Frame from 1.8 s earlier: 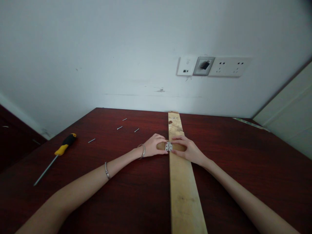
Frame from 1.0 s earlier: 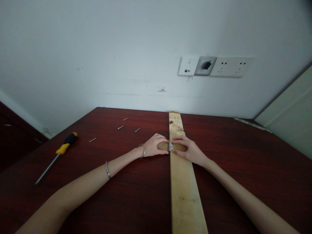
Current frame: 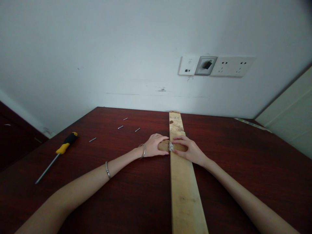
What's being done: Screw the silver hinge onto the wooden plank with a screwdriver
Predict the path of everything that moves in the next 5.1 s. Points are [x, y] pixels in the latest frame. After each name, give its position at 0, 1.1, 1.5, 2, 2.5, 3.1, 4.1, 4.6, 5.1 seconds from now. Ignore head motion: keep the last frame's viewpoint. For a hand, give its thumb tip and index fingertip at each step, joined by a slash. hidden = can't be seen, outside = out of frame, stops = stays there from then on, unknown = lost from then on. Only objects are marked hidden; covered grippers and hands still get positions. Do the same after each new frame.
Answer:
left hand: [169, 155]/[170, 140] [169, 155]/[170, 144] [169, 155]/[170, 143] [168, 156]/[169, 143] [168, 156]/[169, 143] [168, 156]/[169, 143] [168, 147]/[169, 142] [149, 130]/[151, 130] [137, 131]/[136, 131]
right hand: [174, 150]/[171, 143] [174, 150]/[171, 144] [174, 150]/[171, 144] [174, 150]/[172, 144] [174, 151]/[171, 143] [175, 151]/[171, 143] [177, 145]/[174, 139] stops

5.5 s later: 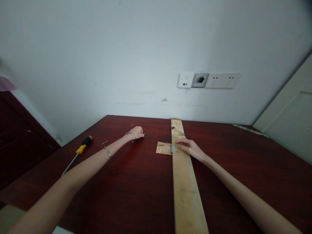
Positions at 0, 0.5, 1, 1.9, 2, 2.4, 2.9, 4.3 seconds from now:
silver screw: [144, 134] [155, 127] [169, 126] [170, 133] [170, 133] [175, 141] [174, 144] [174, 145]
left hand: [142, 136]/[142, 136] [153, 129]/[154, 130] [167, 129]/[167, 130] [169, 135]/[169, 135] [169, 134]/[169, 135] [159, 130]/[161, 132] [158, 130]/[159, 132] [158, 132]/[159, 134]
right hand: [178, 146]/[175, 143] [173, 132]/[172, 130] [170, 128]/[169, 127] [169, 133]/[170, 133] [170, 133]/[171, 134] [175, 140]/[176, 141] [175, 142]/[175, 143] [174, 146]/[174, 143]

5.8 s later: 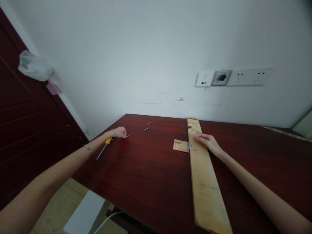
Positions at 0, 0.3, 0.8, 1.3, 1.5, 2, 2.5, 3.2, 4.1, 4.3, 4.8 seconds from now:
silver screw: [127, 136] [127, 137] [129, 135] [169, 123] [186, 122] [191, 125] [191, 128] [192, 144] [192, 144] hidden hidden
left hand: [124, 137]/[124, 138] [124, 137]/[125, 138] [126, 136]/[126, 136] [167, 126]/[167, 127] [186, 126]/[183, 126] [191, 129]/[189, 129] [192, 131]/[190, 131] [175, 123]/[174, 123] [174, 124]/[174, 124] [174, 124]/[174, 124] [173, 123]/[172, 122]
right hand: [196, 138]/[194, 138] [196, 138]/[194, 139] [195, 138]/[194, 139] [193, 132]/[191, 133] [194, 128]/[191, 129] [192, 126]/[189, 127] [190, 129]/[189, 130] [193, 145]/[193, 146] [193, 148]/[192, 146] [194, 147]/[193, 145] [197, 146]/[194, 145]

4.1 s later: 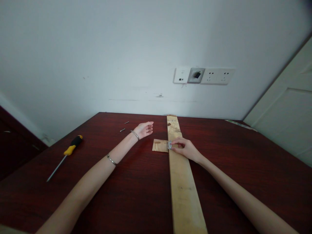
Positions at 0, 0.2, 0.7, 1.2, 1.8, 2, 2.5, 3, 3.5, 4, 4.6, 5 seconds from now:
silver screw: [122, 130] [122, 130] [122, 130] [122, 130] [122, 130] [123, 130] [124, 130] [142, 121] [160, 122] [164, 124] [164, 127] [167, 128]
left hand: [153, 124]/[153, 123] [153, 124]/[153, 123] [151, 122]/[151, 122] [129, 114]/[129, 113] [119, 132]/[120, 131] [122, 132]/[122, 132] [122, 133]/[121, 133] [140, 123]/[141, 124] [160, 124]/[160, 125] [163, 126]/[163, 127] [165, 128]/[165, 129] [164, 134]/[165, 132]
right hand: [172, 148]/[171, 146] [173, 147]/[171, 144] [175, 145]/[173, 144] [176, 145]/[173, 145] [176, 145]/[173, 145] [175, 145]/[173, 146] [175, 145]/[173, 145] [172, 138]/[171, 139] [164, 126]/[162, 126] [164, 125]/[162, 125] [165, 126]/[164, 127] [167, 125]/[167, 127]

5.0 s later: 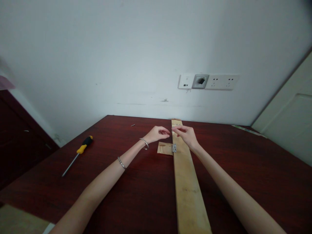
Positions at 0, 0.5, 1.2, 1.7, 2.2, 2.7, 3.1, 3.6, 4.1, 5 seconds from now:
silver screw: [172, 131] [174, 139] [173, 142] [172, 143] stops
left hand: [169, 137]/[170, 135] [169, 159]/[169, 143] [168, 158]/[168, 145] stops
right hand: [172, 128]/[172, 130] [174, 137]/[175, 138] [173, 140]/[173, 141] [173, 141]/[172, 142] [172, 142]/[172, 143] [172, 143]/[171, 144] stops

